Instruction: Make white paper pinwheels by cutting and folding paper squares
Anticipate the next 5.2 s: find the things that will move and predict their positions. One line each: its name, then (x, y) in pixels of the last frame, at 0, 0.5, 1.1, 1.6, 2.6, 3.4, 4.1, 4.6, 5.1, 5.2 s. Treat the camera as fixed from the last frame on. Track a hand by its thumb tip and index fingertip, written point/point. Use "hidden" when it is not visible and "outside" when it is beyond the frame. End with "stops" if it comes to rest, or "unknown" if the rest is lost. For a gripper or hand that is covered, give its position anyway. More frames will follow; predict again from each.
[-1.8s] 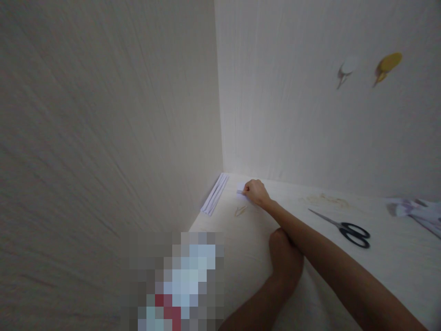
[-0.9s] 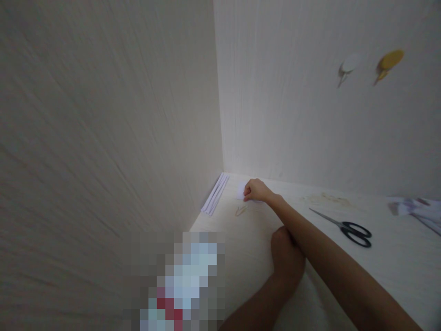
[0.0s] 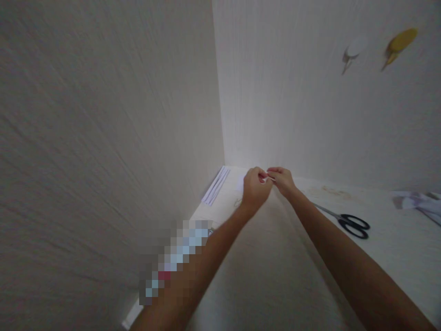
white paper square: (247, 185) (247, 185) (247, 185) (249, 183) (250, 185) (318, 232) (297, 231) (297, 250) (304, 267) (304, 270)
left hand: (267, 181)/(267, 178) (250, 182)/(252, 185) (252, 181)/(249, 184) (263, 177)/(250, 183) (256, 179)/(250, 185) (324, 223)/(313, 227) (300, 226)/(285, 236) (313, 242)/(306, 250) (338, 268)/(317, 280) (342, 275)/(321, 285)
right hand: (266, 173)/(264, 171) (266, 178)/(267, 177) (267, 175)/(266, 175) (257, 175)/(258, 174) (257, 178)/(262, 182) (366, 240)/(363, 245) (366, 249)/(354, 246) (349, 290)/(332, 285) (335, 267)/(333, 271) (332, 269)/(335, 272)

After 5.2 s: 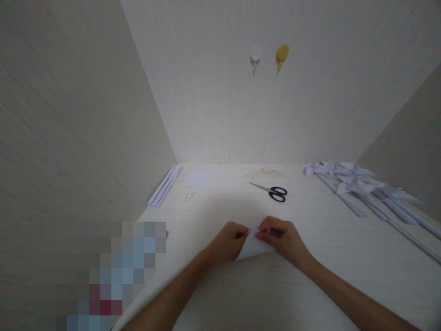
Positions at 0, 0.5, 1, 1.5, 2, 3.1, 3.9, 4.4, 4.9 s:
white paper square: (254, 244) (253, 244) (253, 244) (252, 244) (254, 244) (256, 239) (256, 237) (255, 234) (251, 203)
left hand: (259, 237)/(248, 250) (251, 228)/(256, 229) (251, 228)/(257, 228) (251, 229)/(256, 227) (253, 232)/(254, 224) (296, 302)/(279, 246) (279, 289)/(260, 242) (247, 280)/(239, 240) (257, 228)/(254, 209)
right hand: (255, 235)/(259, 236) (256, 231)/(257, 236) (257, 230)/(258, 235) (256, 228)/(257, 234) (255, 230)/(257, 233) (262, 224)/(262, 227) (264, 261)/(253, 246) (285, 271)/(273, 248) (259, 221)/(252, 207)

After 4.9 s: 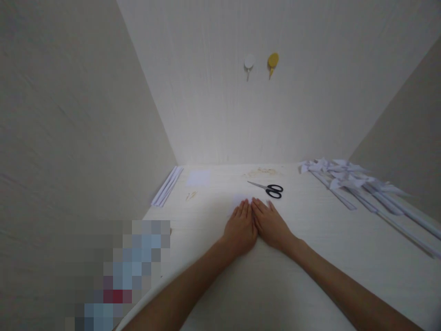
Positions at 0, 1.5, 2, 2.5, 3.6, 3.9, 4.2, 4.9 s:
white paper square: (248, 200) (237, 204) (242, 201) (245, 219) (242, 206) (242, 214) (239, 216) (245, 224)
left hand: (254, 223)/(251, 205) (230, 233)/(230, 215) (231, 231)/(231, 215) (238, 238)/(242, 227) (244, 214)/(245, 214) (243, 214)/(242, 217) (237, 206)/(240, 207) (244, 214)/(237, 214)
right hand: (255, 216)/(249, 204) (249, 224)/(244, 208) (265, 216)/(264, 201) (260, 224)/(252, 219) (250, 215)/(243, 215) (245, 223)/(248, 227) (249, 221)/(247, 224) (245, 226)/(256, 223)

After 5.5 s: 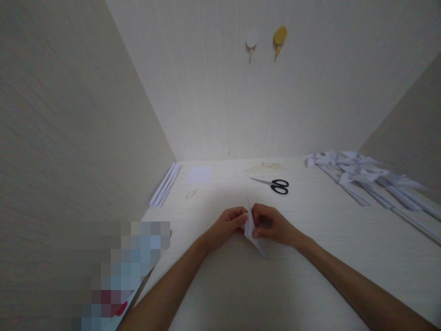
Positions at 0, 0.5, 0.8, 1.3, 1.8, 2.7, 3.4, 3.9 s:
white paper square: (251, 227) (252, 211) (246, 212) (245, 214) (245, 218) (247, 229) (247, 223) (248, 225)
left hand: (249, 216)/(247, 222) (240, 215)/(244, 210) (240, 212)/(235, 201) (242, 210)/(237, 199) (241, 218)/(234, 194) (240, 220)/(249, 217) (236, 214)/(242, 203) (237, 223)/(241, 205)
right hand: (252, 236)/(260, 227) (262, 205)/(257, 207) (256, 211)/(255, 212) (267, 211)/(252, 210) (258, 225)/(247, 226) (255, 234)/(248, 234) (252, 217)/(259, 224) (254, 218)/(261, 225)

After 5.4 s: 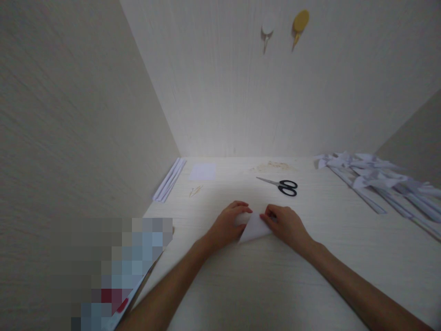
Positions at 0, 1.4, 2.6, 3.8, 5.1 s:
white paper square: (255, 227) (256, 227) (250, 232) (264, 227) (267, 211)
left hand: (249, 225)/(254, 215) (246, 225)/(259, 226) (247, 224)/(258, 222) (249, 227)/(259, 225) (263, 245)/(269, 222)
right hand: (263, 214)/(267, 221) (264, 213)/(267, 219) (267, 262)/(251, 238) (288, 257)/(280, 239) (290, 253)/(275, 230)

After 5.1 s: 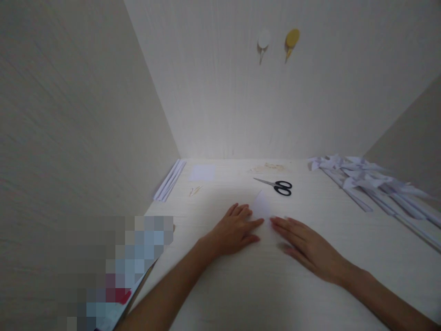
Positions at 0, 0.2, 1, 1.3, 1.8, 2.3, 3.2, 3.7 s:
white paper square: (263, 210) (261, 208) (262, 210) (262, 211) (261, 210) (259, 209) (253, 195) (252, 198)
left hand: (259, 240)/(264, 220) (260, 237)/(265, 221) (258, 235)/(264, 221) (257, 235)/(263, 223) (259, 228)/(264, 222) (259, 224)/(262, 207) (246, 201)/(244, 204) (250, 205)/(237, 183)
right hand: (284, 248)/(270, 227) (276, 237)/(263, 219) (279, 249)/(269, 222) (289, 254)/(272, 231) (260, 203)/(258, 190) (257, 203)/(256, 193) (260, 198)/(261, 188) (262, 196)/(264, 185)

